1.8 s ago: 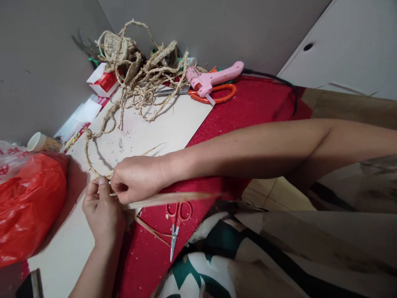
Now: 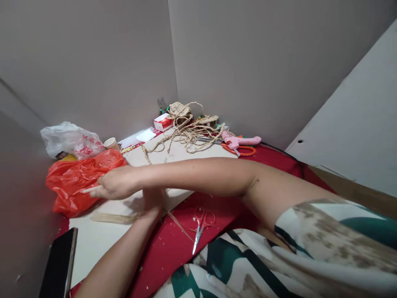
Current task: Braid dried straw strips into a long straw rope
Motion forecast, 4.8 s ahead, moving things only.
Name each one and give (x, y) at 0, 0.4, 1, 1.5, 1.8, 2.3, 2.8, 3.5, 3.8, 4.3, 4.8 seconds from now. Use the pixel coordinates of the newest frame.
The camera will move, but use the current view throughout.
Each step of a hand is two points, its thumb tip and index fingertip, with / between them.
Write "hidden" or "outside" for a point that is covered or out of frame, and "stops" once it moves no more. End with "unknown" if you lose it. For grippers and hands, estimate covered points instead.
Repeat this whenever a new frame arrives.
braided straw rope: (150, 160) (149, 161) (154, 158) (156, 156) (157, 155) (158, 156) (158, 155) (159, 157) (160, 155) (163, 156) (166, 156)
right hand: (91, 198)/(109, 196) (161, 164)/(158, 165) (171, 176)/(171, 175) (169, 178)/(170, 175) (173, 178)/(177, 180) (167, 182)/(165, 183) (164, 164)/(167, 167) (166, 179)/(173, 184) (166, 180)/(174, 181) (165, 176)/(175, 177) (167, 175)/(172, 177)

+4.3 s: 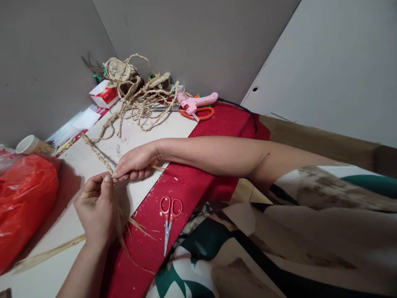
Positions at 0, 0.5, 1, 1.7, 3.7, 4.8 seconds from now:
right hand: (113, 181)/(126, 178) (117, 176)/(123, 179) (118, 182)/(128, 176) (113, 181)/(116, 183) (116, 179)/(132, 182) unknown

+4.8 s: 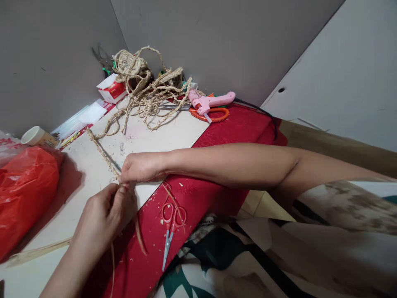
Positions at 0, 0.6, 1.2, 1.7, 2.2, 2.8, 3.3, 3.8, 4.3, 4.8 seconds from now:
braided straw rope: (104, 155) (102, 155) (105, 156) (106, 156) (106, 155) (106, 154) (107, 154) (110, 161) (109, 159) (105, 155)
wide dried straw strip: (38, 252) (38, 252) (38, 252) (38, 252) (38, 252) (38, 252) (38, 252) (75, 234) (80, 293) (95, 267)
left hand: (130, 191)/(130, 194) (103, 179)/(104, 177) (125, 182)/(128, 187) (125, 181)/(120, 195) (129, 184)/(122, 193) (131, 186)/(133, 183) (114, 194)/(111, 202) (51, 243)/(34, 265) (80, 242)/(75, 241) (105, 207)/(96, 208)

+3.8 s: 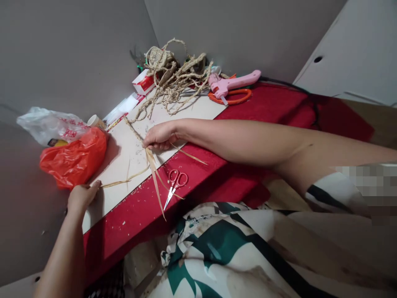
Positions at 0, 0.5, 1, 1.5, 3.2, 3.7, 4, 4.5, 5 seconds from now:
braided straw rope: (136, 134) (136, 133) (134, 130) (130, 128) stops
wide dried straw strip: (115, 183) (117, 203) (124, 191) (140, 177) hidden hidden (83, 197) stops
left hand: (102, 185)/(95, 194) (118, 180)/(115, 182) (132, 165)/(127, 166) (140, 152)/(143, 153) unknown
right hand: (145, 149)/(150, 147) (143, 149)/(150, 147) (143, 148)/(150, 148) (140, 146)/(149, 147) (146, 147)/(150, 148) (147, 148)/(150, 151) (142, 149)/(148, 150) (137, 148)/(144, 151) (135, 144)/(139, 152)

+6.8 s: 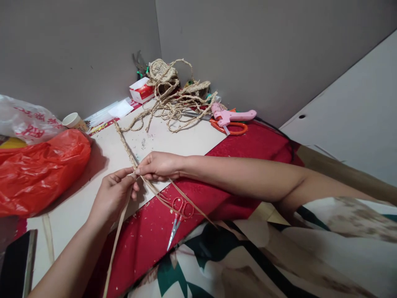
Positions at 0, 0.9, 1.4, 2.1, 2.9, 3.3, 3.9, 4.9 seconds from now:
left hand: (140, 175)/(140, 174) (145, 181)/(124, 152) (136, 175)/(118, 156) (134, 168)/(127, 160) (139, 172)/(140, 183) (140, 170)/(138, 183) (147, 173)/(147, 183) (146, 176)/(143, 181)
right hand: (134, 173)/(147, 177) (135, 175)/(143, 177) (135, 173)/(138, 178) (138, 174)/(136, 172) (137, 174)/(127, 167) (141, 171)/(136, 177) (149, 179)/(152, 187) (132, 175)/(145, 183)

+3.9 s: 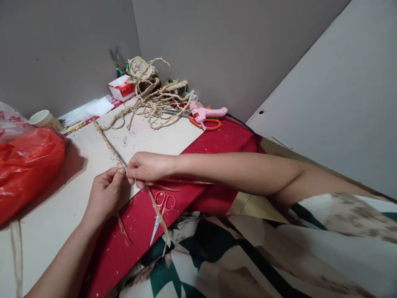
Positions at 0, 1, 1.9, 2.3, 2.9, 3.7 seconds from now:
left hand: (128, 171)/(128, 182) (125, 173)/(123, 179) (127, 187)/(126, 188) (119, 175)/(120, 180) (130, 175)/(130, 185) (133, 177)/(130, 184)
right hand: (129, 176)/(133, 185) (111, 174)/(125, 181) (122, 177)/(132, 179) (126, 176)/(125, 181) (130, 176)/(133, 183) (140, 213)/(153, 214)

